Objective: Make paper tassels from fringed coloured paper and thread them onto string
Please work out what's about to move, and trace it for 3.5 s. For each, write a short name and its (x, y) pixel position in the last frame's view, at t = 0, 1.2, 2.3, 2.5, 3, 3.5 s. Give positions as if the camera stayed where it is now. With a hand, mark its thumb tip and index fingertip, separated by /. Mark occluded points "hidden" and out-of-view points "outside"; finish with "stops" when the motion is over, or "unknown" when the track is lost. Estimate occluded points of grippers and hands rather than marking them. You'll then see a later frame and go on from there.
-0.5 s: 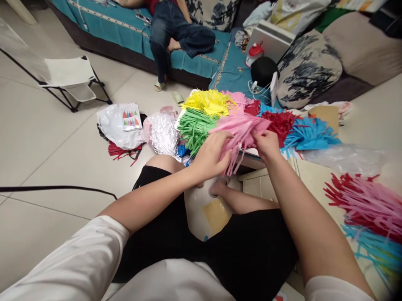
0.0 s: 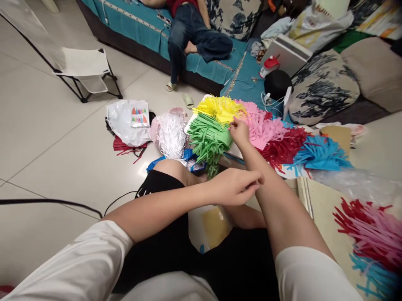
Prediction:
yellow fringed paper bundle: (222, 109) (256, 161) (261, 212) (267, 213) (271, 211) (270, 208)
left hand: (257, 187)/(259, 188) (242, 148)/(240, 146) (267, 207)/(239, 191) (270, 203)/(246, 195) (265, 204)/(252, 184) (263, 204)/(255, 179)
right hand: (232, 126)/(228, 126) (277, 172)/(278, 171) (257, 189)/(256, 193) (265, 192)/(258, 193) (275, 182)/(268, 189) (281, 182)/(270, 187)

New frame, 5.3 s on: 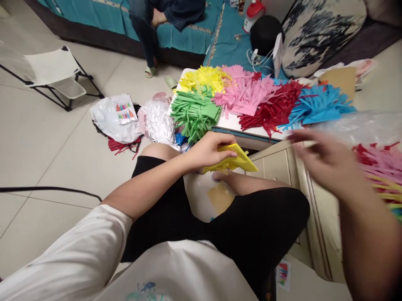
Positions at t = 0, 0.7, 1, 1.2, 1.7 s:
yellow fringed paper bundle: (232, 160) (209, 77) stops
green fringed paper bundle: (196, 112) (196, 112) (196, 112) (195, 112) (209, 100)
left hand: (241, 154)/(232, 153) (237, 157)/(246, 157) (239, 161)/(246, 162) (237, 157)/(244, 160) (223, 138)/(229, 136)

